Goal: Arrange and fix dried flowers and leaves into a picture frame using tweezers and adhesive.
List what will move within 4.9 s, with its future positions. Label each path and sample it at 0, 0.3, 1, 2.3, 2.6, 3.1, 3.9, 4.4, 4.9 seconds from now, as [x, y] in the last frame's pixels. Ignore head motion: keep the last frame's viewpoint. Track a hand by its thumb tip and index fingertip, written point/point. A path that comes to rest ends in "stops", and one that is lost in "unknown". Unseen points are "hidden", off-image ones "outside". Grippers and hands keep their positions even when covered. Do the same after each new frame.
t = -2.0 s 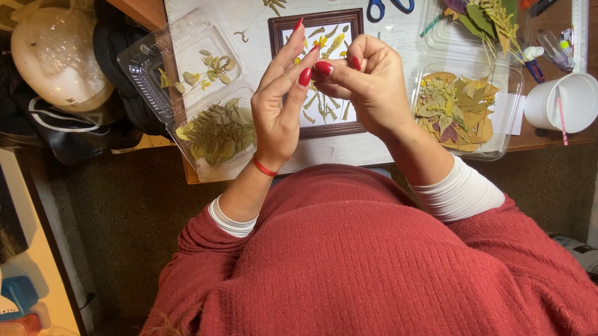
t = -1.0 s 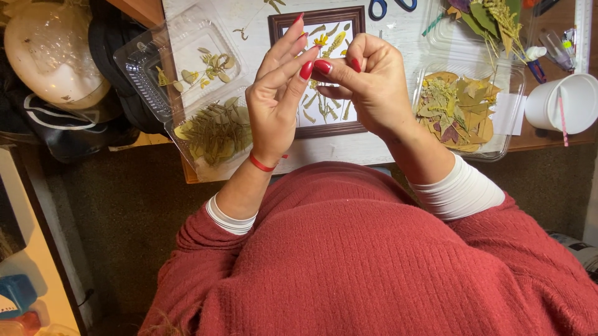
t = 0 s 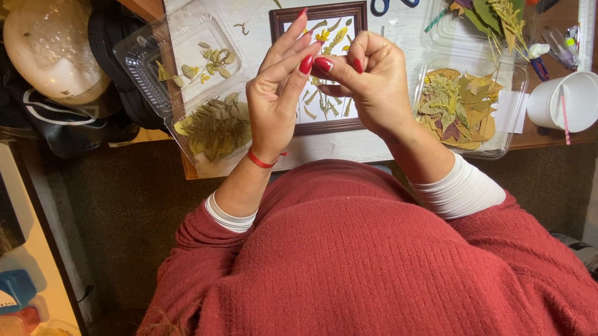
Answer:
left hand: [307, 67]/[317, 51] [307, 68]/[317, 50] [307, 67]/[316, 51] [299, 79]/[311, 65] [297, 80]/[310, 65] [293, 76]/[305, 60] [299, 74]/[305, 56] [297, 72]/[302, 54] [296, 72]/[300, 54]
right hand: [332, 57]/[356, 65] [332, 57]/[356, 64] [332, 58]/[355, 63] [322, 70]/[333, 61] [322, 67]/[329, 59] [322, 68]/[330, 62] [321, 63]/[310, 55] [318, 64]/[306, 57] [317, 65]/[306, 57]

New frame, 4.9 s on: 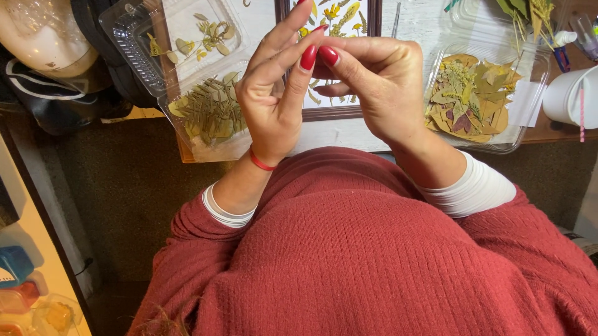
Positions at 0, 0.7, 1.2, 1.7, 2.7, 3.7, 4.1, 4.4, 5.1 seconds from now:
small piece of clear adhesive tape: hidden hidden hidden [331, 43] [310, 44] [299, 49] stops
left hand: [310, 59]/[316, 37] [308, 59]/[317, 40] [306, 60]/[315, 41] [256, 55]/[316, 37] [216, 66]/[310, 41] [209, 76]/[302, 42] [202, 76]/[305, 47] [197, 70]/[302, 49] [194, 69]/[302, 49]
right hand: [334, 51]/[322, 41] [331, 51]/[321, 42] [331, 50]/[320, 43] [340, 50]/[398, 10] [327, 51]/outside [318, 53]/[327, 11] [322, 55]/[326, 16] [320, 57]/[330, 17] [314, 53]/[323, 15]

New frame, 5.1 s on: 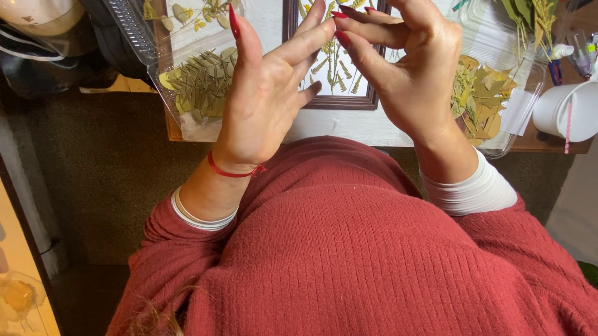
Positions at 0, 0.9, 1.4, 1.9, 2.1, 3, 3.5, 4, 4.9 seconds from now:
metal tweezers: [410, 17] [410, 17] [410, 17] [410, 17] [410, 17] [410, 17] [410, 17] outside outside
small piece of clear adhesive tape: [335, 24] [335, 21] [336, 17] [347, 25] hidden hidden hidden hidden [383, 1]
left hand: [230, 30]/[334, 29] [231, 30]/[332, 27] [233, 33]/[333, 24] [308, 113]/[335, 17] [328, 121]/[346, 20] [263, 38]/[330, 24] [302, 38]/[309, 18] [324, 27]/[330, 15] outside
right hand: [347, 35]/outside [352, 35]/outside [351, 31]/outside [363, 33]/[361, 23] [369, 32]/[364, 24] outside [439, 2]/outside [411, 13]/[422, 15] outside

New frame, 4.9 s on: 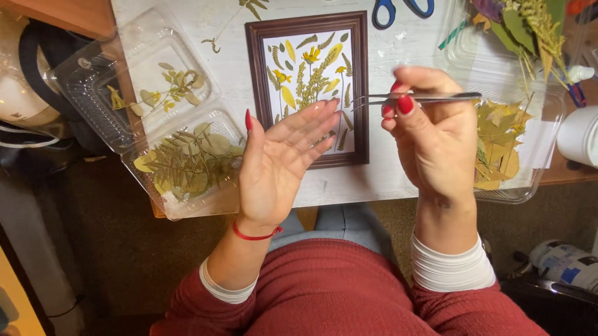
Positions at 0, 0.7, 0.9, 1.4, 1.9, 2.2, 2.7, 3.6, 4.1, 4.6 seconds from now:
metal tweezers: [416, 97] [379, 100] [370, 98] [362, 100] [369, 102] [364, 98] [351, 99] [350, 95] [306, 115] [324, 111]
small piece of clear adhesive tape: [335, 110] [327, 121] [322, 123] [319, 125] [325, 129] [320, 123] [311, 126] [312, 118] [299, 114] hidden
left hand: [247, 116]/[320, 104] [245, 125]/[317, 109] [245, 125]/[317, 113] [247, 125]/[315, 114] [260, 138]/[300, 109] [234, 130]/[296, 107] [238, 130]/[303, 116] [240, 148]/[292, 111] [244, 156]/[295, 110] [246, 158]/[302, 114]
right hand: [407, 98]/[404, 76] [371, 101]/[375, 96] [365, 99]/[365, 95] [356, 101]/[357, 98] [359, 101]/[364, 98] [361, 98]/[363, 94] [351, 99]/[347, 96] [351, 96]/[350, 93] [322, 113]/[315, 119] [314, 114]/[313, 128]

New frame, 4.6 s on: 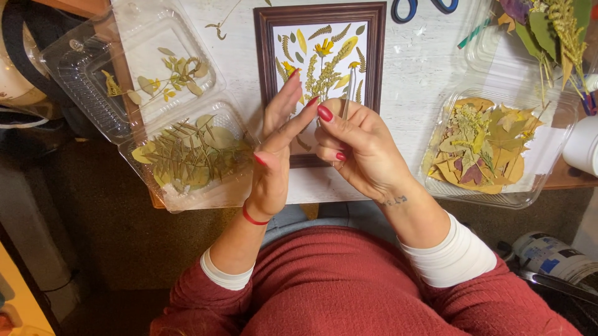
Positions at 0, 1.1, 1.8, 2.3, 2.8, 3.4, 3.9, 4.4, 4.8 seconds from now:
metal tweezers: [344, 110] [369, 100] [333, 102] [363, 100] [355, 89] [349, 91] [410, 42] outside [383, 2]
small piece of clear adhesive tape: hidden [338, 141] [303, 126] [315, 117] [305, 113] [307, 119] [363, 78] [362, 37] [362, 40]
left hand: [256, 158]/[316, 109] [266, 172]/[307, 109] [262, 170]/[306, 111] [288, 173]/[303, 111] [229, 145]/[290, 102] [249, 158]/[301, 115] [285, 113]/[283, 96] [316, 63]/[310, 40] [321, 64]/[322, 47]
right hand: [330, 110]/[328, 125] [383, 89]/[350, 101] [337, 105]/[327, 94] [353, 104]/[356, 92] [348, 95]/[349, 83] [336, 98]/[338, 89] [392, 52]/[396, 44] [378, 9]/[382, 3] [373, 14]/[377, 9]

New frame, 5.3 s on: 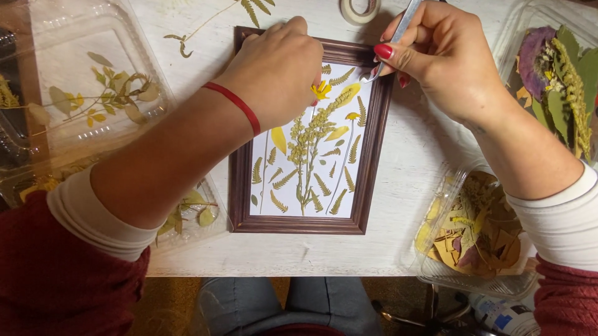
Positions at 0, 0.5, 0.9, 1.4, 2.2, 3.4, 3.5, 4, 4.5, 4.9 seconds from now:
metal tweezers: [397, 35] [387, 41] [385, 44] [385, 46] [348, 46] [321, 47] [319, 47] [322, 50] [332, 56] [334, 54]
small piece of clear adhesive tape: [364, 79] [361, 85] [357, 86] [356, 88] hidden hidden hidden hidden hidden hidden
left hand: [315, 100]/[308, 83] [314, 93]/[308, 78] [306, 80]/[308, 79] [316, 76]/[306, 86] [316, 84]/[316, 89] [307, 86]/[326, 87] [307, 87]/[326, 86] [305, 86]/[328, 87] stops
right hand: [384, 49]/[390, 40] [373, 56]/[378, 50] [370, 58]/[377, 54] [370, 58]/[377, 55] [338, 58]/[341, 50] [325, 69]/[327, 68] [324, 69]/[327, 67] [323, 73]/[330, 65] [328, 75]/[334, 69] [331, 68]/[334, 71]

